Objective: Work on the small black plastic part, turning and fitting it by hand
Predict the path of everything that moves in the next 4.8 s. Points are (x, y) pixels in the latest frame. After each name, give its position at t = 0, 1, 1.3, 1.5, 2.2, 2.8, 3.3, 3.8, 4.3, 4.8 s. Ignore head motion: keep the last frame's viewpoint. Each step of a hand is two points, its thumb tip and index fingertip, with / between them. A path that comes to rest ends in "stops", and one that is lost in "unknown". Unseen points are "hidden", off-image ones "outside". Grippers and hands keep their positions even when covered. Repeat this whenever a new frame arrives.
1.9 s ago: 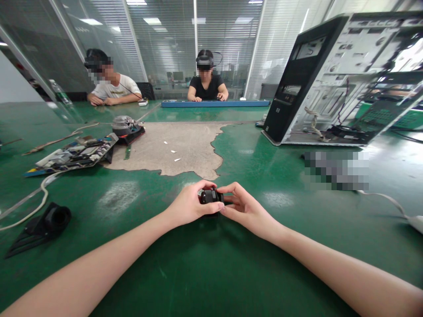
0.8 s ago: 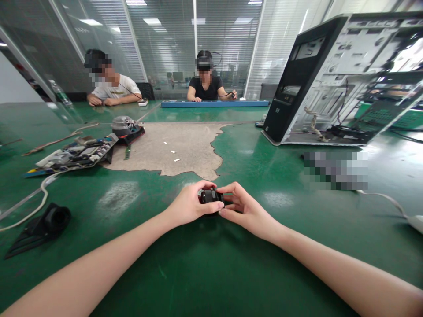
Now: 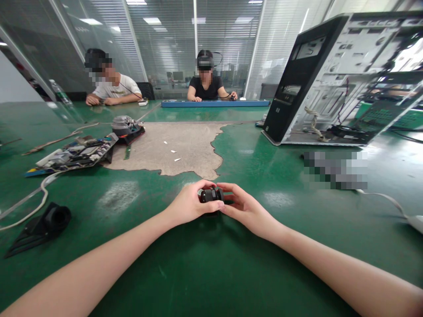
small black plastic part: (211, 195) (211, 196) (212, 196) (212, 195) (210, 200) (211, 201) (212, 205) (212, 205) (214, 202) (214, 207)
left hand: (222, 205)/(218, 189) (222, 204)/(218, 189) (221, 204)/(218, 188) (220, 203)/(217, 189) (224, 211)/(220, 191) (215, 212)/(217, 184) (217, 215)/(219, 191) (216, 217)/(222, 198) (218, 211)/(220, 184) (219, 220)/(220, 188)
right hand: (220, 207)/(217, 190) (222, 206)/(220, 193) (222, 210)/(221, 194) (223, 204)/(226, 190) (220, 213)/(221, 197) (221, 208)/(218, 191) (221, 209)/(222, 199) (223, 211)/(222, 202) (221, 210)/(217, 193) (220, 215)/(220, 196)

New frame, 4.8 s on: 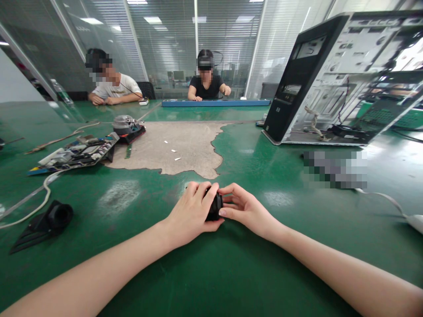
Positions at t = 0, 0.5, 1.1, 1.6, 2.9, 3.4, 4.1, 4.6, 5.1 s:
left hand: (219, 218)/(220, 186) (219, 215)/(218, 184) (219, 213)/(218, 184) (219, 211)/(218, 184) (214, 209)/(218, 185) stops
right hand: (220, 213)/(220, 195) (220, 203)/(218, 192) (221, 204)/(218, 194) (220, 209)/(220, 194) (220, 206)/(222, 196) (220, 208)/(221, 194) (220, 205)/(220, 193) stops

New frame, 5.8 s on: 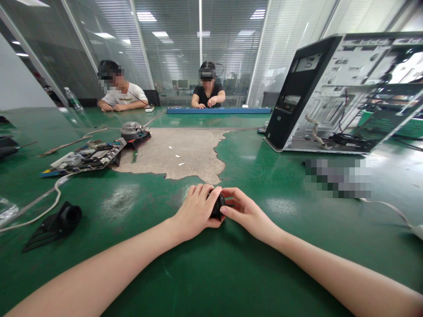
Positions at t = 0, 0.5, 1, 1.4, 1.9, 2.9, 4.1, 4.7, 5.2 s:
right hand: (221, 208)/(220, 195) (221, 208)/(223, 198) (222, 207)/(224, 198) (222, 215)/(226, 201) (222, 217)/(226, 201) (222, 207)/(223, 198) (223, 210)/(227, 201) (222, 211)/(227, 201) (222, 217)/(226, 200)

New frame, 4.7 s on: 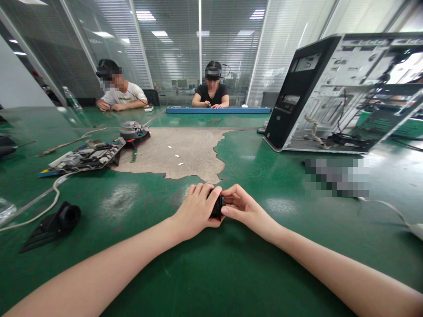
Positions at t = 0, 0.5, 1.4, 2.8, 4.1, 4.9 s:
right hand: (222, 210)/(226, 200) (222, 217)/(226, 199) (222, 208)/(224, 196) (222, 219)/(223, 200) stops

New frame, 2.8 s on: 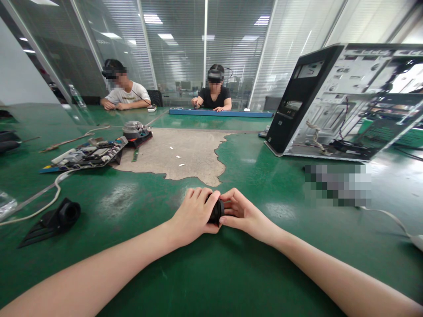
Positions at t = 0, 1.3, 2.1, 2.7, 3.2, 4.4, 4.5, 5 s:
right hand: (221, 222)/(223, 203) (220, 225)/(221, 202) (221, 223)/(224, 204) (221, 223)/(223, 203) (221, 215)/(221, 201) (221, 214)/(221, 199) (221, 214)/(221, 199) (223, 210)/(225, 202)

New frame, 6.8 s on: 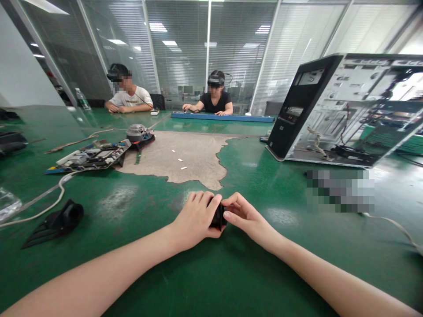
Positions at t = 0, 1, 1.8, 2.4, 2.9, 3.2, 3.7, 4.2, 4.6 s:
left hand: (219, 224)/(222, 200) (217, 224)/(221, 199) (217, 224)/(221, 200) (217, 225)/(221, 200) (218, 224)/(220, 200) (219, 222)/(220, 200) (222, 225)/(225, 200) (225, 230)/(225, 199) (227, 230)/(224, 198)
right hand: (226, 214)/(227, 208) (223, 223)/(225, 206) (224, 226)/(227, 209) (223, 228)/(226, 208) (223, 222)/(227, 207) (224, 217)/(228, 204) (220, 221)/(224, 208) (223, 214)/(222, 206) (225, 211)/(226, 207)

